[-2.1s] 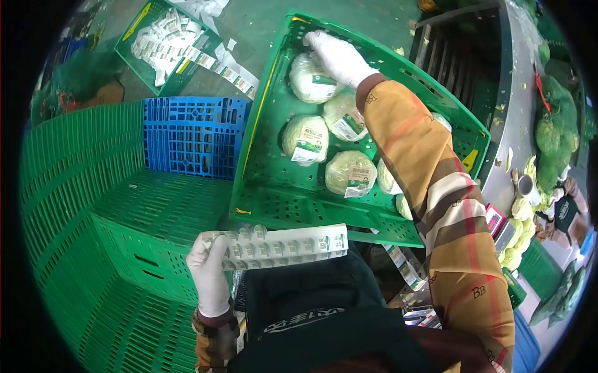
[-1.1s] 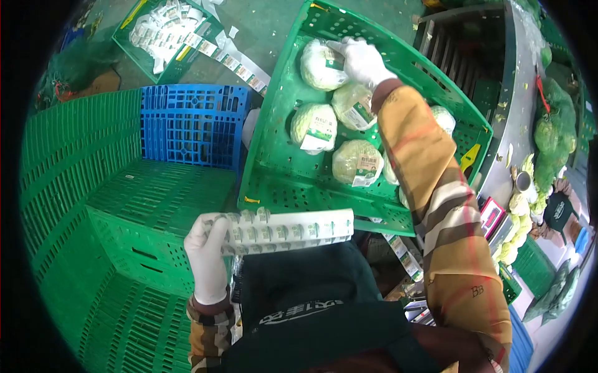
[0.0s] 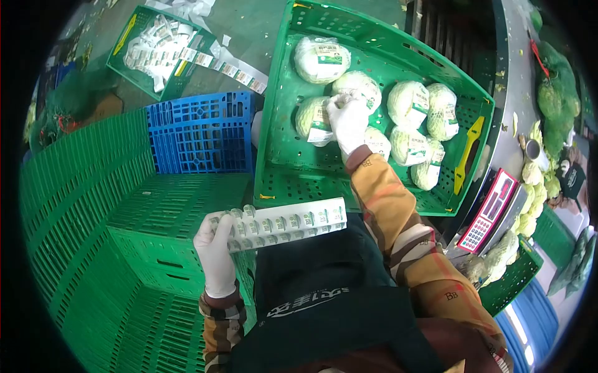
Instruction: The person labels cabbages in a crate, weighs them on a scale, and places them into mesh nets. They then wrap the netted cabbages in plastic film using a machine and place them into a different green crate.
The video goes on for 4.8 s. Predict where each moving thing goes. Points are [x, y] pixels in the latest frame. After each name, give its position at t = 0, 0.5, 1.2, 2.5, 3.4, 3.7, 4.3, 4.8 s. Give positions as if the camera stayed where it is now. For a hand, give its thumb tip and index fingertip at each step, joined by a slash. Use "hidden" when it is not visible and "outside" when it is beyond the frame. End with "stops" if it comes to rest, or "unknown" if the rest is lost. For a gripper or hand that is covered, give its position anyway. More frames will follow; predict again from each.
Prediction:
sheet of label stickers: [280, 225] [213, 214] [132, 248] [497, 204] [516, 123] stops
left hand: [228, 219]/[231, 214] [156, 243]/[161, 231] [137, 273]/[134, 263] [449, 276]/[441, 239] [294, 302]/[290, 268] [219, 245]/[224, 218] [251, 138]/[254, 134] [253, 134]/[251, 121]
right hand: [331, 99]/[337, 100] [328, 103]/[343, 89] [318, 129]/[331, 118] [503, 249]/[502, 245] [529, 187]/[526, 180] [486, 196]/[486, 190] [459, 195]/[468, 193] [467, 180]/[477, 176]

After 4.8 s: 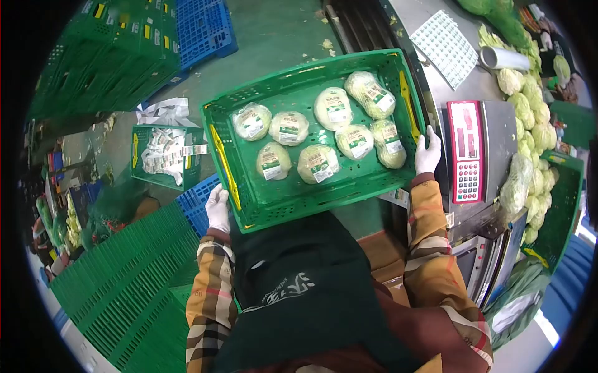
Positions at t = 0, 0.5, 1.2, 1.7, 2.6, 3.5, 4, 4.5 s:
green crate of wrapped cabbages: [316, 140] [316, 134] [106, 141] hidden hidden hidden hidden hidden
left hand: [224, 190]/[222, 183] [235, 183]/[234, 178] [50, 197]/[56, 193] unknown
right hand: [421, 136]/[429, 126] [413, 111]/[413, 120] outside/[235, 5] unknown

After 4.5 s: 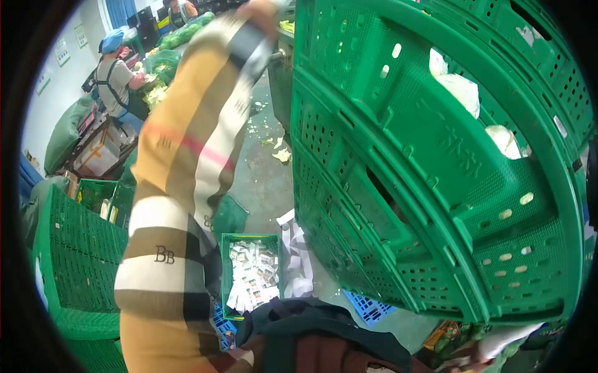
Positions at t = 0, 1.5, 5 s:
green crate of wrapped cabbages: [448, 131] [396, 204] hidden
left hand: outside [165, 325]/[163, 310] outside
right hand: [525, 316]/[529, 305] [458, 296]/[463, 292] outside

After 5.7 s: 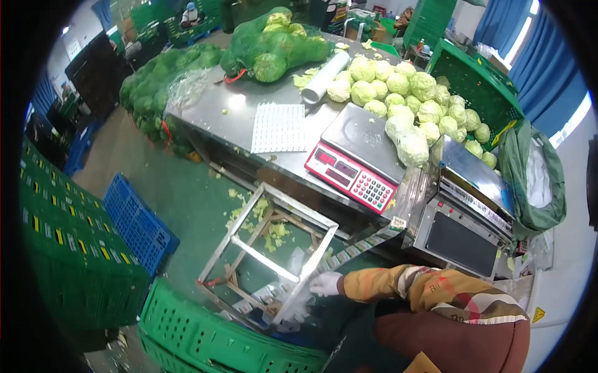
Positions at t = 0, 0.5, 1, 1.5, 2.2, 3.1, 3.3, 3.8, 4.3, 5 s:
film-wrapped cabbage pair: [406, 140] [406, 140] [406, 140] [406, 140] [406, 140] [406, 140] [406, 140] [406, 133] [267, 210] [268, 231]

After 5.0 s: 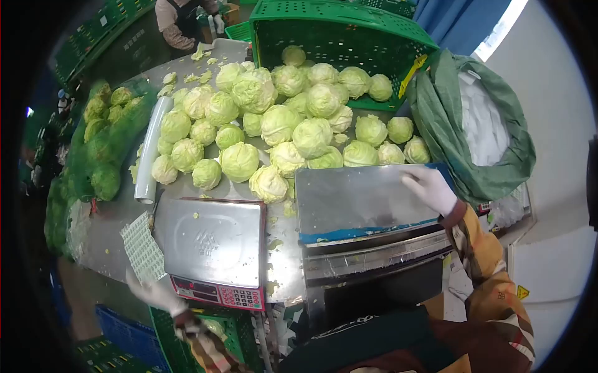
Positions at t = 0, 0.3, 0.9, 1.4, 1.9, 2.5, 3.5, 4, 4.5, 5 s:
pale green cabbage: [312, 136] [319, 130] [198, 234] [196, 247] [192, 247] [211, 268] stops
bright green cabbage: [230, 137] [230, 137] [230, 137] [229, 137] [216, 123] [226, 238] stops
white foam mesh net: hidden hidden hidden hidden hidden hidden hidden hidden [491, 134] [398, 325]
left hand: [148, 273]/[135, 271] [325, 155]/[313, 119] [215, 232]/[184, 222] [215, 249]/[175, 238] [203, 250]/[169, 244] [186, 259]/[161, 248] [147, 167]/[139, 157] [259, 260]/[241, 237] [403, 243]/[401, 235] [390, 256]/[387, 230]
right hand: [404, 181]/[400, 169] [347, 149]/[344, 139] [286, 140]/[284, 130] [220, 143]/[228, 131] [199, 139]/[209, 119] [215, 248]/[219, 206] [447, 220]/[450, 207] [481, 135]/[481, 134] [491, 144]/[490, 136] [419, 253]/[415, 250]

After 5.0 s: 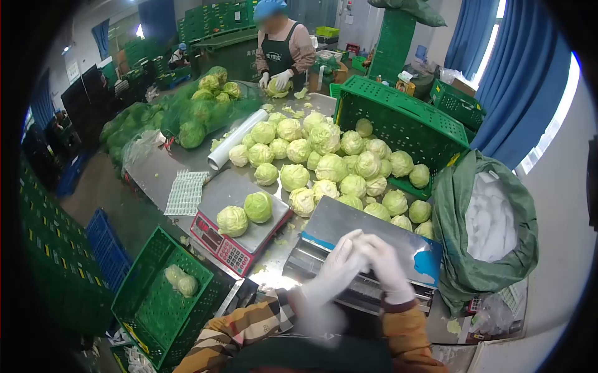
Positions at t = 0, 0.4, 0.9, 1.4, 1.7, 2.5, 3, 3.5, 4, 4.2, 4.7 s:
white foam mesh net: [327, 308] [307, 276] [261, 291] [242, 272] [268, 251] [282, 244] [236, 235] [249, 227] [256, 257] [246, 242] [209, 229]
left hand: [345, 240]/[354, 233] [282, 235]/[303, 227] [256, 241]/[268, 250] [209, 231]/[222, 233] [226, 243]/[247, 241] [245, 266]/[251, 262] [201, 224]/[215, 219] [217, 226]/[234, 226] [237, 232]/[243, 218] [208, 213]/[218, 209] [221, 231]/[233, 222]
right hand: [365, 249]/[363, 246] [322, 233]/[318, 235] [292, 267]/[287, 268] [281, 274]/[270, 279] [310, 230]/[299, 231] [316, 195]/[309, 193] [263, 208]/[257, 207] [270, 203]/[268, 197] [255, 215]/[252, 208] [269, 243]/[263, 234] [247, 221]/[234, 225]

